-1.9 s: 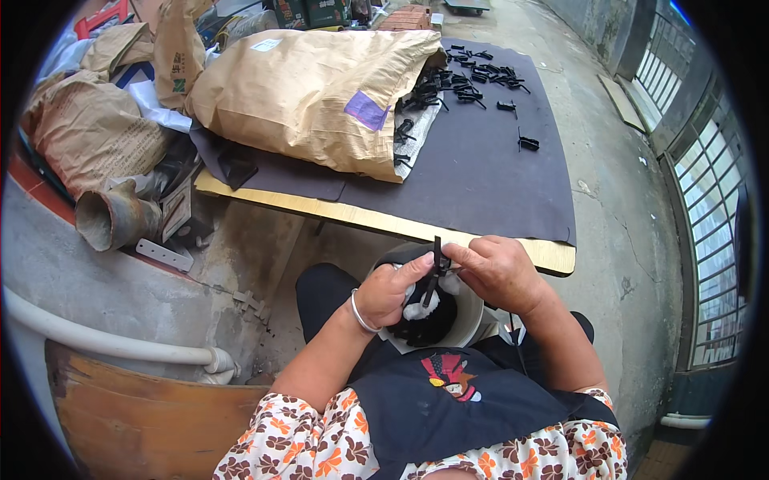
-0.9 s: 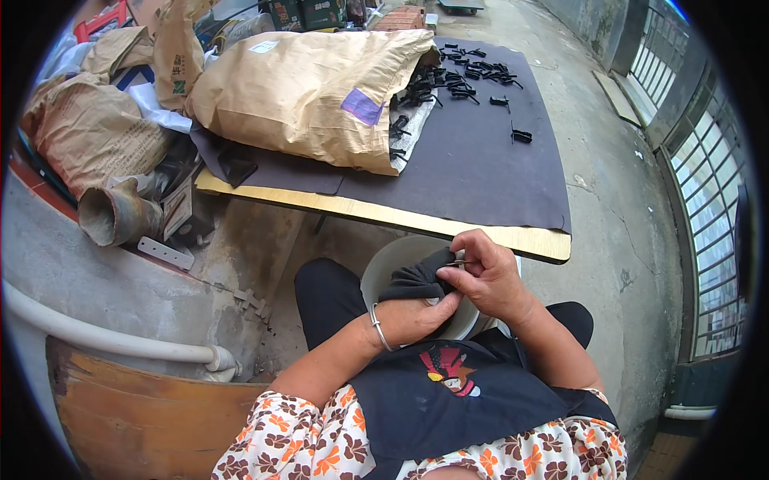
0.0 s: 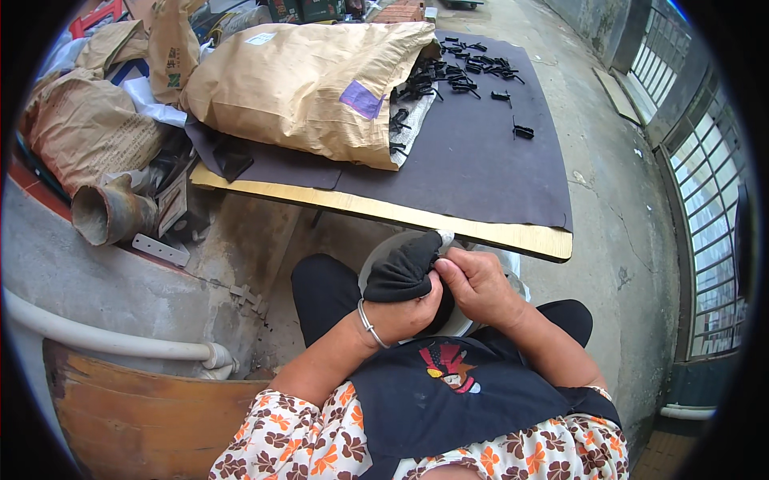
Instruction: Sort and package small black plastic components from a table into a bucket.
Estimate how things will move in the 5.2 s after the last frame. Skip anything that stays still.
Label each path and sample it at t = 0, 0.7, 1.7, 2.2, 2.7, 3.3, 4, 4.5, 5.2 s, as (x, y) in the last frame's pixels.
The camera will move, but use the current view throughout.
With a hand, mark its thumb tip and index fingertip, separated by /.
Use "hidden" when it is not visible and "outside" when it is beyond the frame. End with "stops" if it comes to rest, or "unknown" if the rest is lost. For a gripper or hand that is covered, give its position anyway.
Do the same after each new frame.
small metal wrench: hidden (457, 281) (449, 266) (494, 223) (526, 190) (505, 230) (509, 220) (507, 239) (515, 239)
brown paper sack: (303, 89) (303, 89) (303, 89) (303, 89) (303, 89) (303, 89) (303, 89) (294, 65) (298, 63)
heap of black plastic parts: (412, 88) (412, 88) (412, 88) (412, 88) (412, 88) (412, 88) (412, 88) (412, 88) (385, 106)
black plastic clip part: hidden (420, 246) (433, 261) hidden hidden hidden hidden hidden hidden
left hand: (431, 274)/(441, 245) (434, 265)/(434, 227) (434, 278)/(446, 256) (438, 275)/(448, 264) (426, 268)/(432, 245) (474, 78)/(454, 71) (422, 92)/(393, 96) (324, 68)/(306, 60) (330, 43)/(324, 31)
right hand: (437, 263)/(447, 273) (451, 285)/(448, 277) (448, 273)/(455, 277) (444, 259)/(451, 270) (523, 193)/(531, 205) (507, 231)/(516, 229) (510, 224)/(518, 225) (511, 244)/(518, 237) (517, 244)/(523, 234)

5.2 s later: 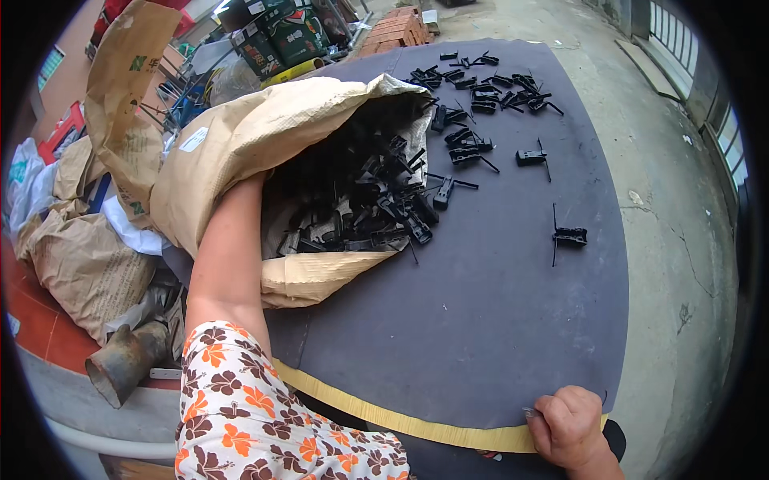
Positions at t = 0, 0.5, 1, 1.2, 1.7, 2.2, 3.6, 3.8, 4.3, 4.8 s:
small metal wrench: (530, 410) (518, 409) (519, 390) (521, 388) (517, 410) (513, 396) (550, 339) hidden hidden hidden
brown paper sack: (252, 156) (259, 150) (247, 179) (247, 179) (250, 156) (257, 176) stops
heap of black plastic parts: (367, 198) (371, 198) (416, 227) (432, 258) (418, 236) (431, 228) (442, 229) stops
black plastic clip part: hidden hidden hidden hidden hidden hidden hidden hidden (541, 343) (529, 431)
left hand: (283, 116)/(276, 99) (351, 121)/(332, 95) (411, 197)/(406, 182) (448, 215)/(440, 188) (364, 96)/(341, 79) (439, 137)/(427, 133) (484, 360)/(505, 367) (489, 364)/(516, 369) (465, 404)/(477, 396) (398, 446)/(405, 418)
right hand: (533, 412)/(540, 409) (525, 412)/(532, 408) (521, 394)/(531, 396) (521, 393)/(535, 396) (517, 413)/(531, 413) (515, 400)/(529, 401) (542, 349)/(534, 345) (532, 332)/(527, 332) (522, 341)/(525, 332) (503, 441)/(503, 427)

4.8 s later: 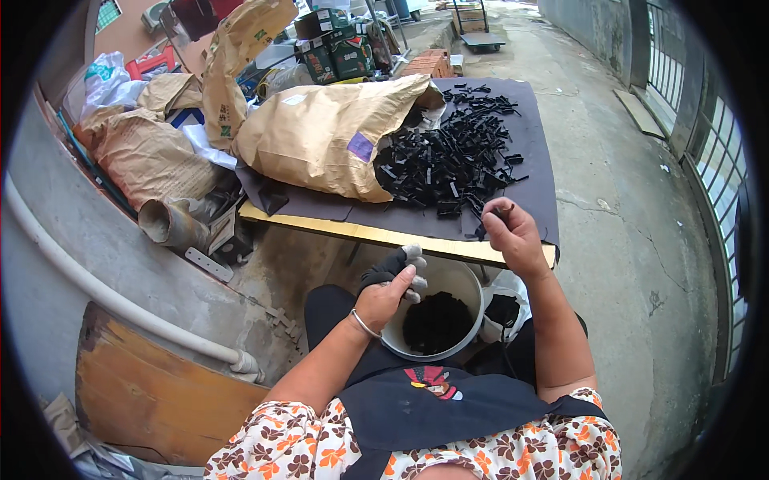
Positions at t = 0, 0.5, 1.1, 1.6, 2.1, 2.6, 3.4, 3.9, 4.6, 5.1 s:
small metal wrench: hidden (443, 278) (443, 275) (444, 273) (446, 277) (448, 281) (485, 255) (505, 239) (459, 277) (453, 270)
black plastic clip part: (497, 217) (410, 275) (444, 268) (437, 274) (427, 266) (418, 259) (438, 280) hidden hidden hidden
black plastic clip part: hidden (494, 220) (494, 220) (494, 220) (494, 220) (494, 220) (494, 220) (494, 220) (446, 270) (443, 267)
left hand: (413, 269)/(418, 255) (414, 279)/(421, 267) (436, 283)/(441, 273) (439, 285)/(441, 263) (442, 286)/(446, 262) (425, 268)/(428, 243) (441, 287)/(449, 277) (427, 284)/(431, 269) (448, 284)/(451, 264) (446, 279)/(447, 259)
right hand: (483, 219)/(482, 219) (426, 301)/(431, 275) (436, 296)/(439, 287) (445, 277)/(452, 286) (448, 279)/(454, 292) (453, 287)/(451, 280) (448, 281)/(458, 291) (488, 237)/(503, 242) (457, 282)/(464, 276) (453, 273)/(462, 281)

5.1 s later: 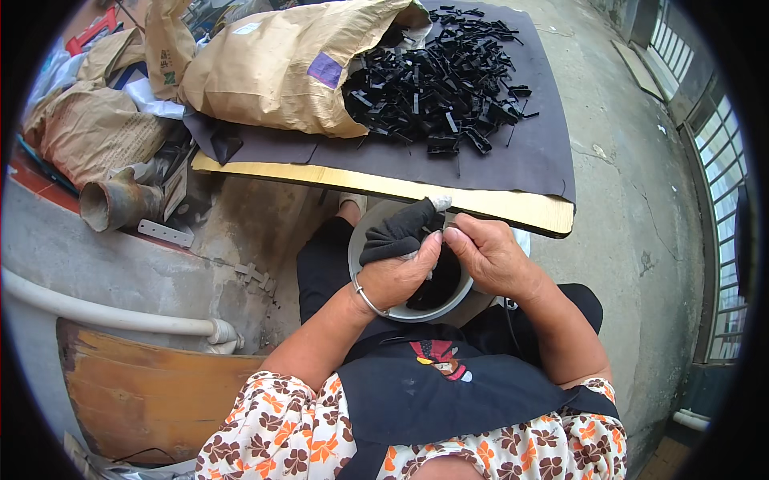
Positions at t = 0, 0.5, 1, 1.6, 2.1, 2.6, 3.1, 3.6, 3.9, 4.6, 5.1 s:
small metal wrench: (447, 227) (450, 229) (452, 231) (461, 197) (468, 170) (455, 191) (440, 216) (444, 213) (446, 211) (451, 207) (454, 187)
black plastic clip part: (435, 224) (426, 223) (417, 221) (429, 229) hidden hidden hidden hidden hidden hidden hidden
black plastic clip part: (442, 148) (442, 148) (442, 148) (442, 148) (442, 148) (442, 184) (428, 229) (431, 211) hidden hidden hidden
left hand: (439, 238)/(438, 210) (435, 243)/(435, 215) (422, 228)/(429, 212) (431, 240)/(440, 227) (415, 244)/(412, 215) (426, 200)/(431, 184) (441, 234)/(449, 209) (434, 226)/(434, 204) (431, 233)/(433, 210) (430, 232)/(437, 208) (426, 233)/(431, 219)
right hand: (448, 232)/(458, 240) (441, 232)/(447, 248) (445, 240)/(445, 229) (437, 233)/(448, 248) (457, 178)/(464, 168) (441, 210)/(438, 204) (434, 215)/(452, 217) (441, 215)/(453, 232) (433, 218)/(441, 235) (439, 225)/(447, 225) (432, 222)/(442, 236)

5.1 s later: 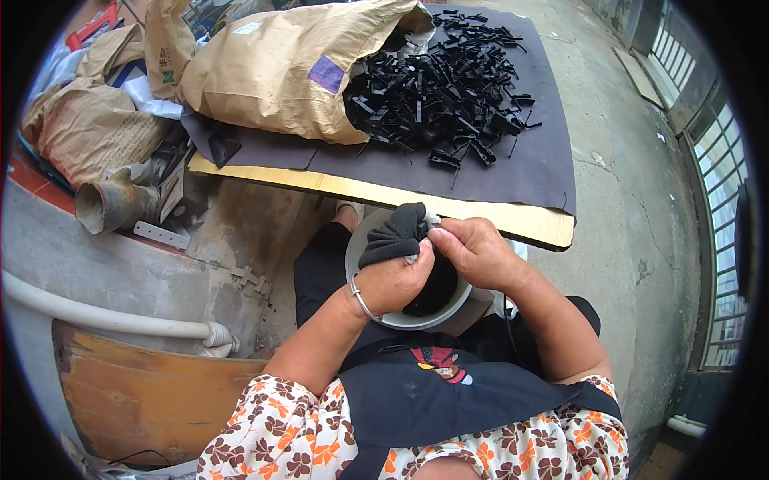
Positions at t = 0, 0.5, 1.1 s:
small metal wrench: (455, 198) (457, 181) (453, 207)
black plastic clip part: (445, 158) (445, 158) (456, 264)
left hand: (426, 245)/(431, 230) (412, 235)/(408, 208) (441, 273)/(459, 241)
right hand: (431, 233)/(441, 248) (458, 186)/(473, 186) (444, 214)/(441, 228)

